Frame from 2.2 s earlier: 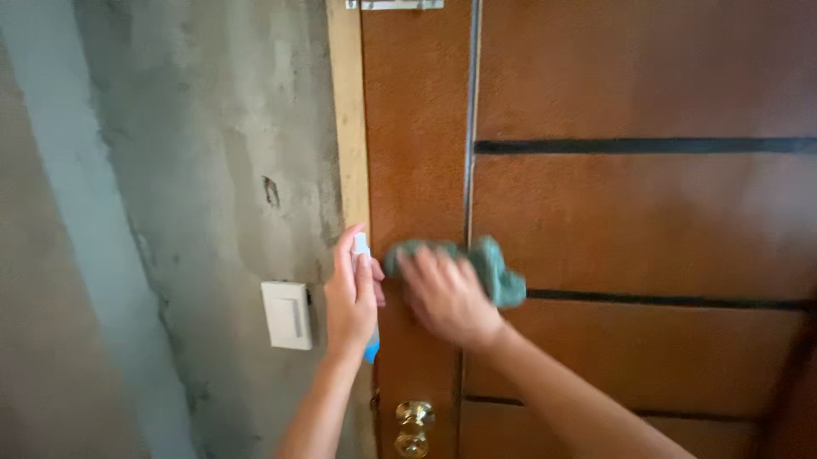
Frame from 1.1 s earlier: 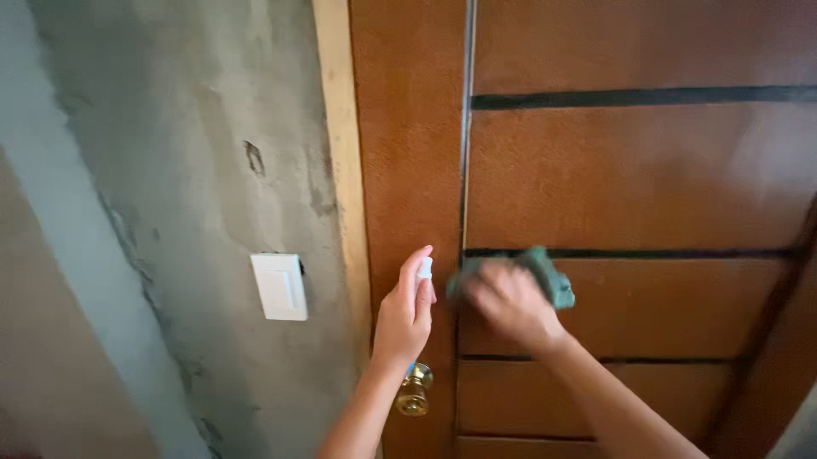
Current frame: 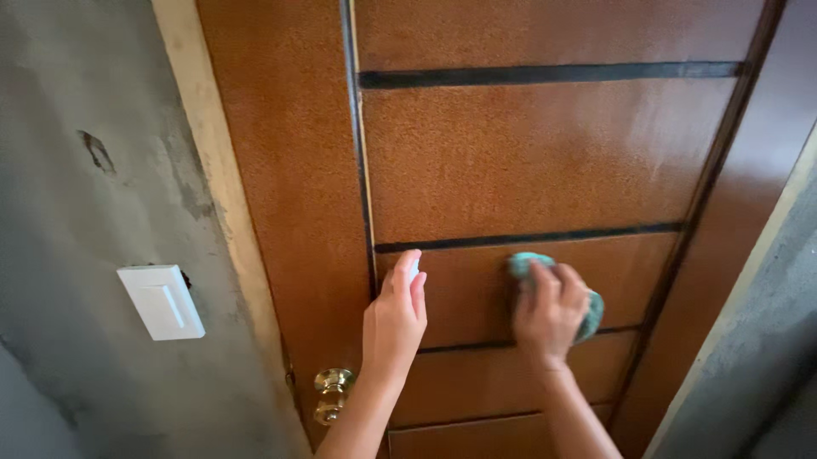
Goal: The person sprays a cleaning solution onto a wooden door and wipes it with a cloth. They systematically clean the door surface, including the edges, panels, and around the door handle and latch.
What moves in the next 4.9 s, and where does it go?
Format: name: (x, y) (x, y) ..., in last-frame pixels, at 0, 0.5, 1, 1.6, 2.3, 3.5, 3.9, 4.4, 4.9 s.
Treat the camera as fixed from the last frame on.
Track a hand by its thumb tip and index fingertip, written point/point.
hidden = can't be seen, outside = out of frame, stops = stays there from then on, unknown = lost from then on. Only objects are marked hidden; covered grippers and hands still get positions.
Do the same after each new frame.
small blue spray bottle with white nozzle: (408, 296) (388, 303) (367, 311) (360, 307) (436, 307) (520, 297) (529, 304) (476, 351) (382, 375)
green cleaning cloth: (557, 293) (593, 293) (481, 287) (446, 322) (547, 280) (633, 332) (649, 304) (623, 356) (481, 357)
left hand: (421, 274)/(414, 251) (444, 283)/(436, 258) (379, 291)/(364, 267) (368, 295)/(358, 269) (446, 290)/(438, 264) (529, 288)/(522, 261) (535, 301)/(532, 271) (474, 356)/(476, 320) (381, 381)/(379, 343)
right hand: (528, 284)/(536, 264) (581, 275)/(599, 262) (441, 276)/(444, 258) (435, 362)/(401, 348) (521, 304)/(495, 288) (608, 312)/(624, 300) (614, 295)/(628, 278) (600, 364)/(585, 337) (465, 377)/(442, 350)

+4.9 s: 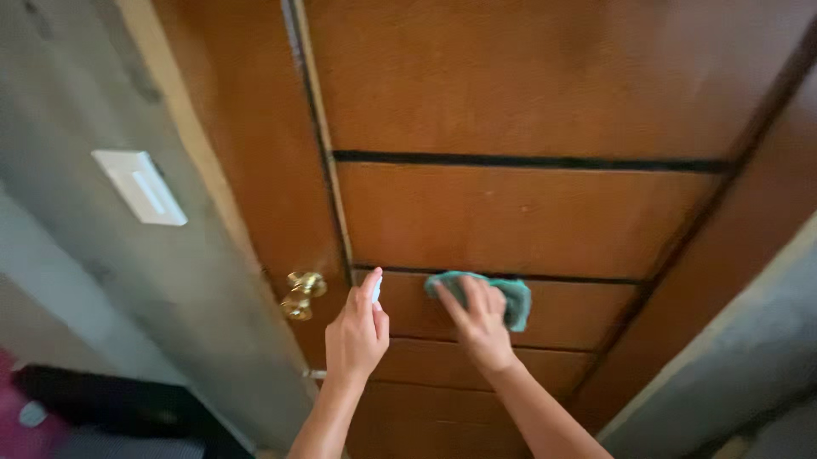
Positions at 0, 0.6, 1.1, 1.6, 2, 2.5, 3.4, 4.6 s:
small blue spray bottle with white nozzle: (375, 300) (335, 302) (346, 301) (389, 296) (424, 302) (456, 300) (545, 308) (623, 329)
green cleaning cloth: (483, 296) (408, 293) (439, 273) (497, 297) (522, 330) (571, 291) (629, 333) (639, 331)
left hand: (375, 305)/(374, 270) (337, 305)/(332, 269) (351, 305)/(343, 273) (396, 298)/(390, 265) (429, 301)/(426, 271) (462, 300)/(461, 268) (548, 315)/(553, 281) (625, 335)/(632, 303)
right hand: (464, 312)/(442, 283) (380, 316)/(357, 289) (419, 290)/(395, 265) (485, 312)/(453, 291) (507, 353)/(475, 336) (552, 306)/(526, 284) (617, 357)/(580, 336) (658, 331)/(658, 329)

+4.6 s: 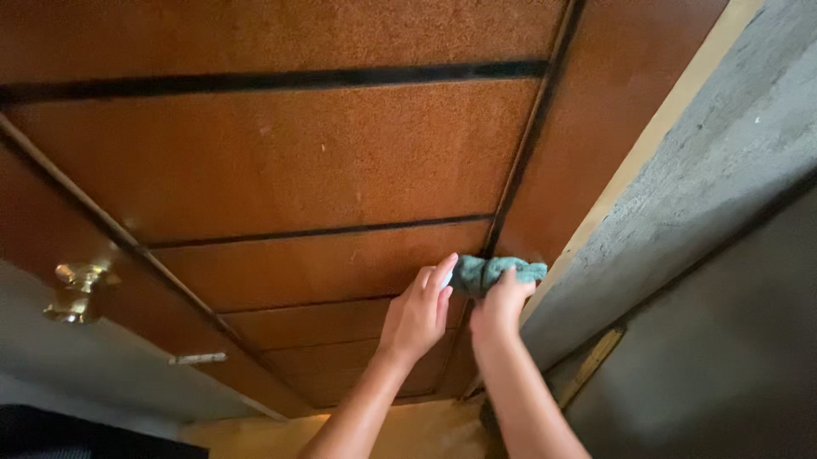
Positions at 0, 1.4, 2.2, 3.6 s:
small blue spray bottle with white nozzle: (444, 283) (435, 306) (308, 299) (163, 331)
green cleaning cloth: (495, 274) (476, 333) (408, 255) (331, 303)
left hand: (449, 289)/(451, 255) (440, 314)/(443, 284) (316, 303)/(310, 269) (173, 335)/(158, 303)
right hand: (509, 273)/(514, 269) (493, 320)/(479, 314) (398, 264)/(426, 233) (329, 338)/(304, 330)

